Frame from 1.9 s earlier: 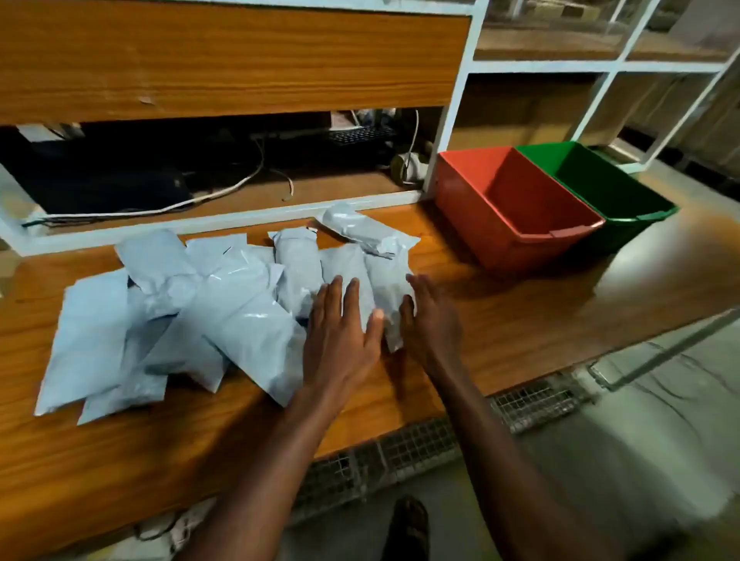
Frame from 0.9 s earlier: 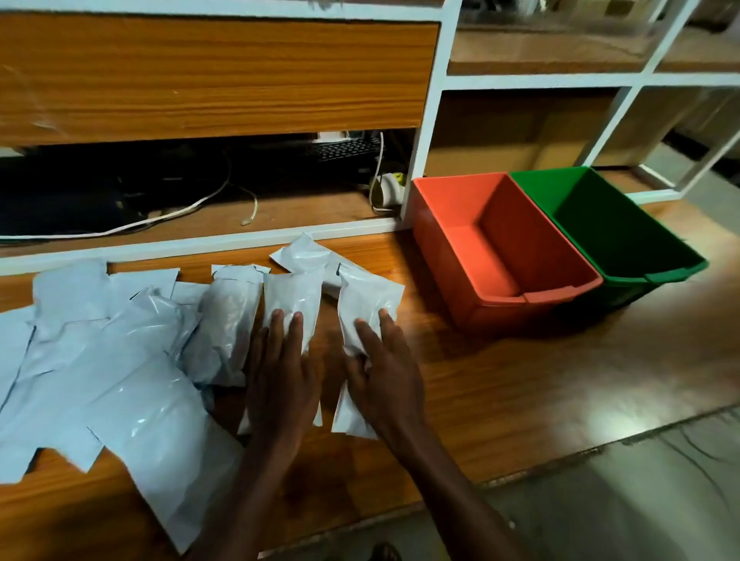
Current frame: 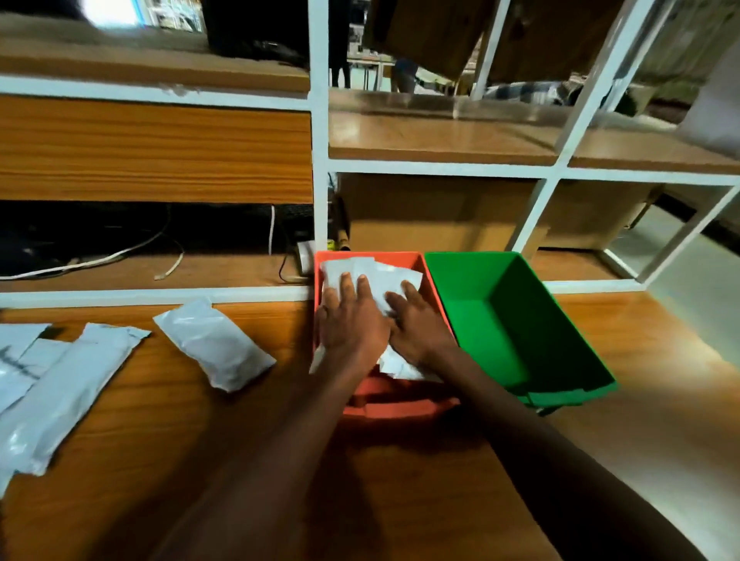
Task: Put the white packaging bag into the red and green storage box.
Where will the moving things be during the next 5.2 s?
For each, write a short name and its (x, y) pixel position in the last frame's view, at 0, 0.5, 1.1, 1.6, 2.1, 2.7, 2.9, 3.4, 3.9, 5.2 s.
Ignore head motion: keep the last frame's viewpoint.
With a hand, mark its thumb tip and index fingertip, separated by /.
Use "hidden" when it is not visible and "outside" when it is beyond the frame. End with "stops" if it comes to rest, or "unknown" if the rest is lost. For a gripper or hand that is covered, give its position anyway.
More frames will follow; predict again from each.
white packaging bag: (400, 322) (396, 345) (406, 341) (406, 341) (406, 341) (406, 341) (406, 341) (406, 341) (406, 341) hidden
white packaging bag: (345, 316) (356, 348) (365, 347) (365, 347) (365, 347) (365, 347) (365, 347) (365, 347) (365, 347) hidden
white packaging bag: (67, 396) (67, 396) (67, 396) (67, 396) (67, 396) (63, 387) (86, 374) (97, 408) (155, 349) (395, 335)
white packaging bag: outside outside outside outside outside outside outside outside outside (356, 343)
left hand: (379, 311)/(359, 273) (378, 332)/(363, 308) (344, 345)/(337, 301) outside outside outside (7, 503)/outside outside (11, 441)/outside (381, 339)/(360, 313)
right hand: (383, 320)/(388, 301) (382, 352)/(382, 322) (355, 310)/(345, 283) unknown

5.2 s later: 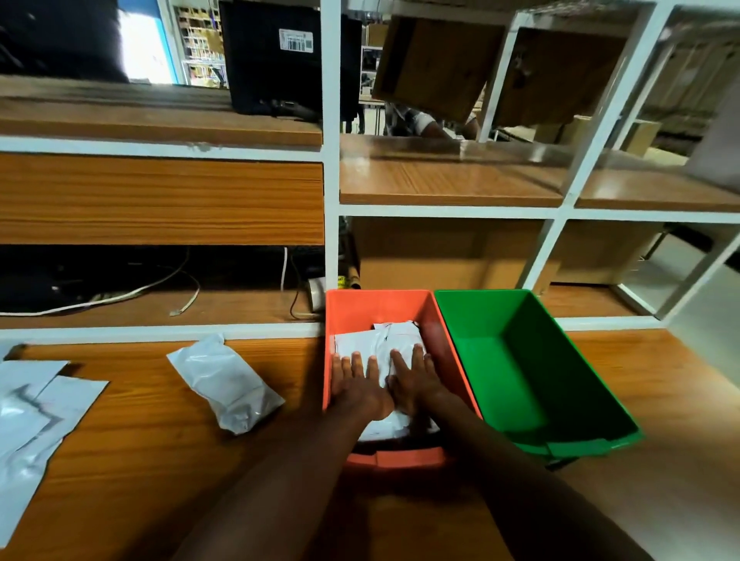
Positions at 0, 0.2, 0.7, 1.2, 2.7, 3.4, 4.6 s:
white packaging bag: (227, 384) (227, 384) (227, 384) (227, 384) (224, 381) (559, 418) (521, 373)
white packaging bag: (14, 419) (14, 419) (14, 419) (14, 419) (134, 399) (452, 396) (485, 375)
left hand: (389, 381)/(369, 353) (392, 368)/(377, 340) (331, 361)/(313, 323) (107, 447)/(80, 404) (138, 395)/(132, 360) (500, 391)/(469, 347) (508, 350)/(481, 338)
right hand: (387, 375)/(400, 350) (395, 363)/(405, 343) (354, 347)/(350, 319) (179, 408)/(189, 368) (206, 388)/(223, 349) (539, 409)/(552, 377) (501, 382)/(496, 347)

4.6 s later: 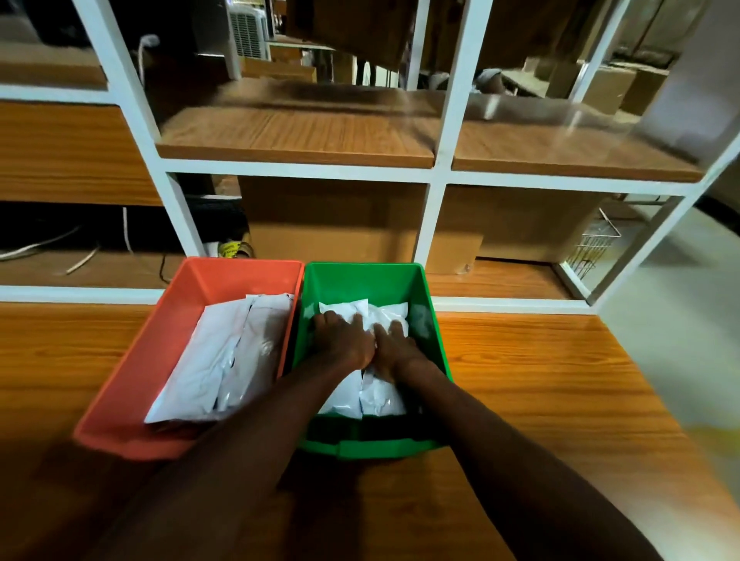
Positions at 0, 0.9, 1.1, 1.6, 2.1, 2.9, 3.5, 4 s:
left hand: (373, 332)/(356, 317) outside outside outside outside outside outside outside
right hand: (365, 367)/(376, 327) outside outside outside outside outside outside outside

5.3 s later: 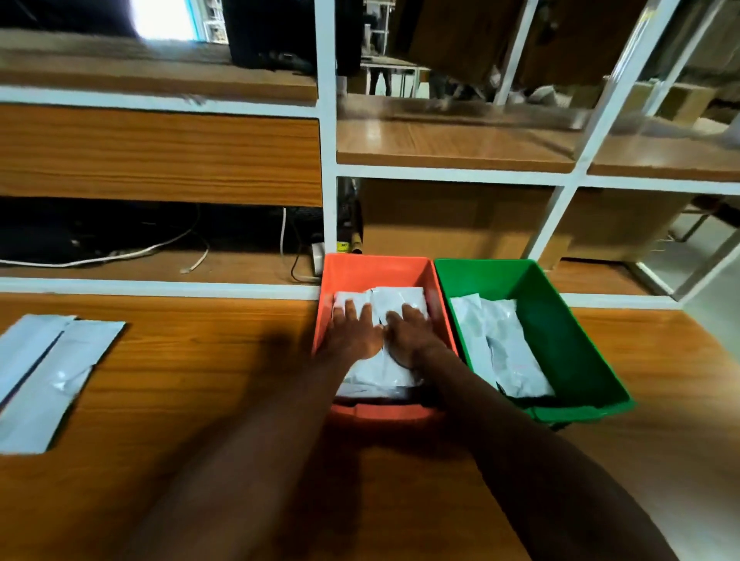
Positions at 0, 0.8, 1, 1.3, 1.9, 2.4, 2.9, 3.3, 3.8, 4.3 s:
white packaging bag: (23, 350) (23, 350) (23, 350) (23, 350) (7, 373) (36, 373) (113, 473) outside outside (539, 385)
white packaging bag: (58, 384) (58, 384) (58, 384) (58, 384) (45, 382) (55, 391) outside outside outside (635, 416)
left hand: (381, 325)/(365, 302) outside outside outside (2, 366)/(6, 342) (36, 368)/(58, 340) (109, 484)/(152, 445) outside outside (571, 375)/(559, 327)
right hand: (386, 329)/(391, 318) outside/(42, 520) outside outside outside/(45, 348) (18, 387)/(72, 363) outside/(158, 530) outside outside (633, 417)/(640, 374)

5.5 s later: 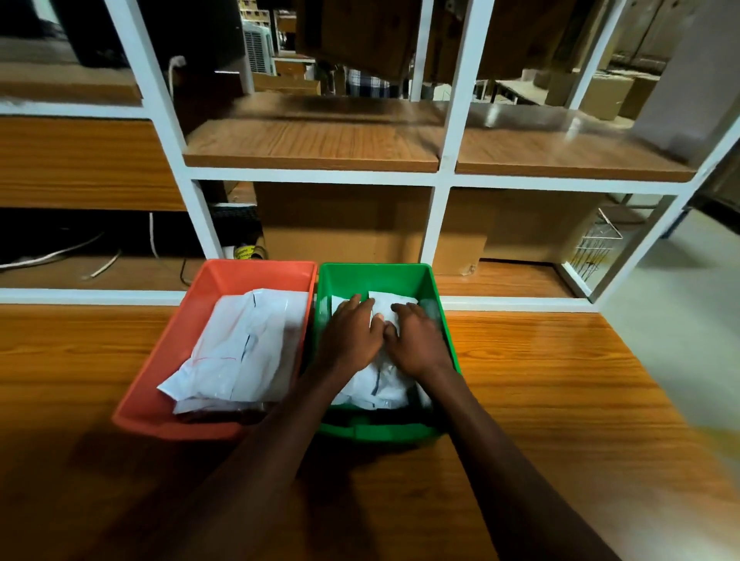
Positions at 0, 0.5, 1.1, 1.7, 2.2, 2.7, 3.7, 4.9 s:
left hand: (377, 316)/(370, 299) (82, 546)/(93, 506) outside outside outside outside outside outside
right hand: (389, 322)/(395, 307) (160, 512)/(167, 490) outside outside outside outside outside outside

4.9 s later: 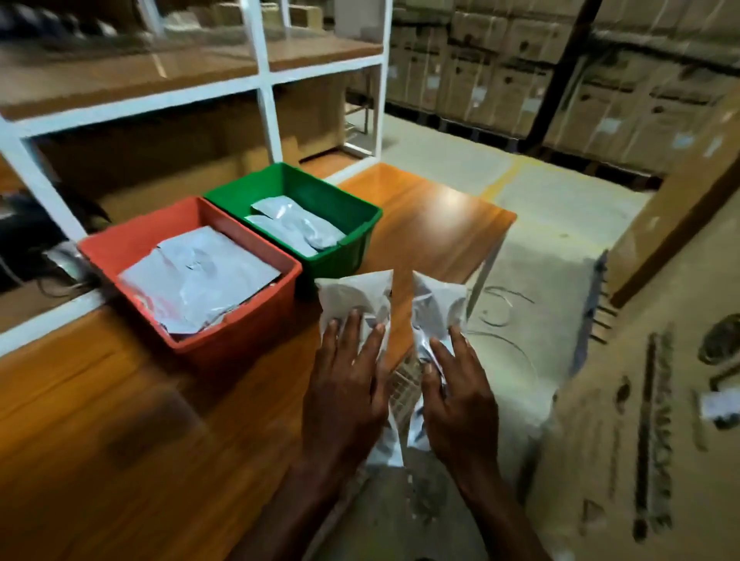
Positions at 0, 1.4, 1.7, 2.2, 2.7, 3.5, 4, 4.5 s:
white packaging bag: (358, 364) (160, 289) (160, 281) stops
white packaging bag: (437, 356) (208, 259) (202, 250) stops
green plastic storage box: (297, 220) (297, 220) (297, 220) (297, 220) (297, 220) (297, 220) (297, 223) (353, 172)
left hand: (381, 362)/(377, 323) (186, 268)/(163, 254) (176, 253)/(154, 240) (173, 247)/(149, 239) (242, 301)/(217, 287) (338, 252)/(315, 238) (327, 260)/(326, 247) (401, 201)/(394, 184)
right hand: (432, 365)/(430, 339) (192, 267)/(186, 247) (185, 249)/(183, 240) (199, 239)/(189, 231) (265, 278)/(257, 273) (352, 229)/(351, 217) (367, 205)/(351, 201) (418, 161)/(402, 151)

